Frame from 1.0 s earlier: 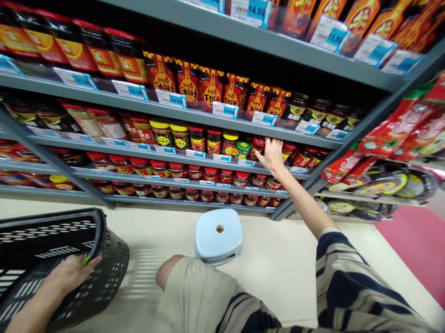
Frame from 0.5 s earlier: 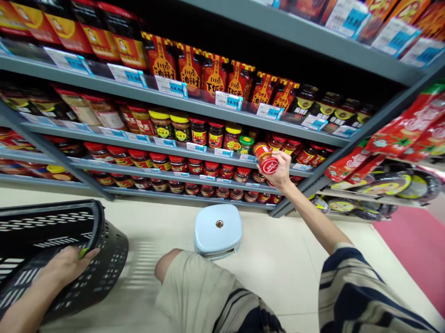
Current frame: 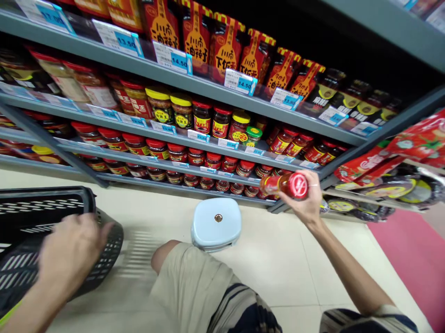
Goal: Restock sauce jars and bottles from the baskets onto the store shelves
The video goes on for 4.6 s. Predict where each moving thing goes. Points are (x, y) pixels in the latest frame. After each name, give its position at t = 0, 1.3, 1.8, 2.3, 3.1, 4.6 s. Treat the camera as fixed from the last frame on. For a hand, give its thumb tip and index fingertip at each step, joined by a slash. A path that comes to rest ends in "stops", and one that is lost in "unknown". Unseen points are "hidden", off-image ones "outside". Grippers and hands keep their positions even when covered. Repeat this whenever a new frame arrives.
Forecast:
red-lidded chili sauce jar with yellow label: (286, 185) (183, 233) (181, 235) (184, 236) (183, 232) (285, 138)
left hand: (140, 224)/(130, 221) (199, 247)/(191, 234) (198, 247)/(190, 235) (200, 247)/(193, 234) (200, 242)/(192, 231) (270, 162)/(273, 151)
right hand: (275, 192)/(294, 173) (294, 143)/(301, 141) (290, 145)/(293, 143) (291, 140)/(293, 136) (288, 156)/(297, 147) (286, 134)/(298, 127)

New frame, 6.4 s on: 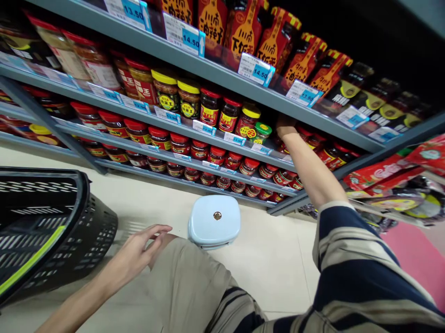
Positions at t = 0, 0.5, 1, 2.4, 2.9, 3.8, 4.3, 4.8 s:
red-lidded jar of beige paste: (64, 51) (64, 51) (64, 51) (4, 37) (97, 100) (282, 157) (299, 140) (286, 138)
left hand: (165, 236)/(171, 231) (165, 239)/(171, 235) (164, 236)/(169, 236) (82, 223)/(100, 221) (86, 207)/(102, 206) (276, 162)/(278, 172) (286, 145)/(281, 138) (257, 162)/(265, 162)

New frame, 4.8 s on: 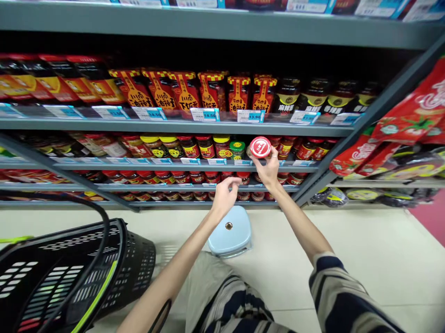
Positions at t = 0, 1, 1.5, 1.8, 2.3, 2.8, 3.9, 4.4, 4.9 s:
red-lidded jar of beige paste: (259, 150) (253, 147) (253, 142) stops
red-lidded jar of beige paste: hidden hidden hidden hidden hidden hidden (84, 156) (63, 165) (45, 247)
left hand: (236, 180)/(244, 178) (230, 199)/(235, 199) (234, 202)/(238, 203) (232, 204)/(238, 205) (202, 206)/(206, 206) (139, 237)/(144, 234) (97, 256)/(111, 244) (103, 256)/(117, 246) (63, 261)/(53, 248)
right hand: (252, 158)/(266, 145) (252, 157)/(253, 158) (253, 149)/(255, 148) unknown

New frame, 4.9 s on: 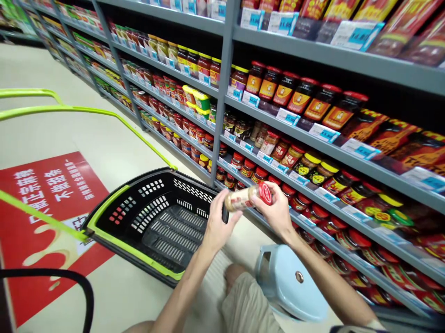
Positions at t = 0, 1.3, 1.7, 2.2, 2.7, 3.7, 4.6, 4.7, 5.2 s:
red-lidded jar of beige paste: (413, 212) (413, 212) hidden hidden hidden hidden (419, 215) (421, 218) (434, 236)
red-lidded jar of beige paste: (248, 197) (327, 251) (311, 243) (263, 189) (251, 132) stops
left hand: (239, 212)/(231, 196) (333, 264)/(315, 249) (328, 267)/(310, 252) (256, 214)/(244, 197) (240, 205)/(240, 200) (251, 211)/(249, 209) (266, 212)/(260, 211) (268, 213)/(262, 212) (269, 215)/(263, 213)
right hand: (251, 195)/(260, 184) (365, 251)/(342, 229) (337, 242)/(322, 223) (261, 193)/(269, 169) (248, 139)/(253, 119) (257, 175)/(258, 164) (423, 219)/(422, 217) (422, 221)/(426, 217) (430, 239)/(444, 224)

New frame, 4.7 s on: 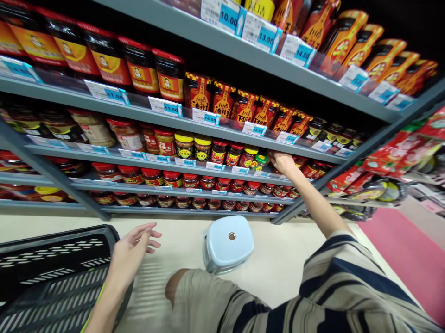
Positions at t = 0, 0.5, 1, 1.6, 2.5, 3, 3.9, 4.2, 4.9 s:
red-lidded jar of beige paste: (273, 157) (276, 167) (238, 215) outside (114, 244) (158, 231) (156, 227) (149, 220) (62, 143)
red-lidded sauce jar with white label: (127, 135) (127, 135) (127, 135) (116, 136) (242, 194) (283, 167) (272, 159) (269, 164) hidden
left hand: (156, 226)/(156, 224) (158, 227)/(158, 224) (208, 253)/(198, 221) (94, 255)/(85, 245) (143, 234)/(140, 228) (166, 229)/(160, 225) (168, 226)/(161, 222) (170, 217)/(160, 213) (109, 151)/(92, 132)
right hand: (272, 159)/(274, 155) (274, 170)/(277, 157) (245, 222)/(250, 193) (110, 145)/(117, 126) (253, 198)/(251, 187) (284, 172)/(281, 159) (275, 171)/(274, 157) (209, 219)/(206, 194) (95, 149)/(80, 127)

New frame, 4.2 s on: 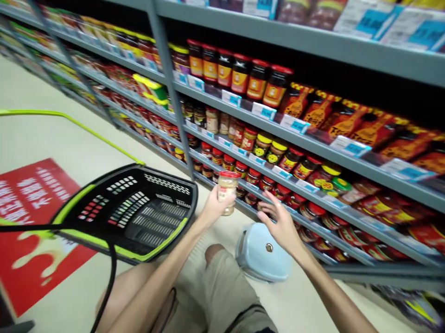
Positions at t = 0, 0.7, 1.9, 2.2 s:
red-lidded jar of beige paste: (227, 191) (213, 128) (216, 126) (213, 124)
red-lidded sauce jar with red label: (238, 132) hidden (225, 130) hidden
left hand: (235, 197)/(228, 190) (214, 136)/(211, 122) (218, 133)/(213, 126) (216, 133)/(211, 124)
right hand: (262, 215)/(267, 192) (210, 133)/(209, 118) (225, 125)/(226, 127) unknown

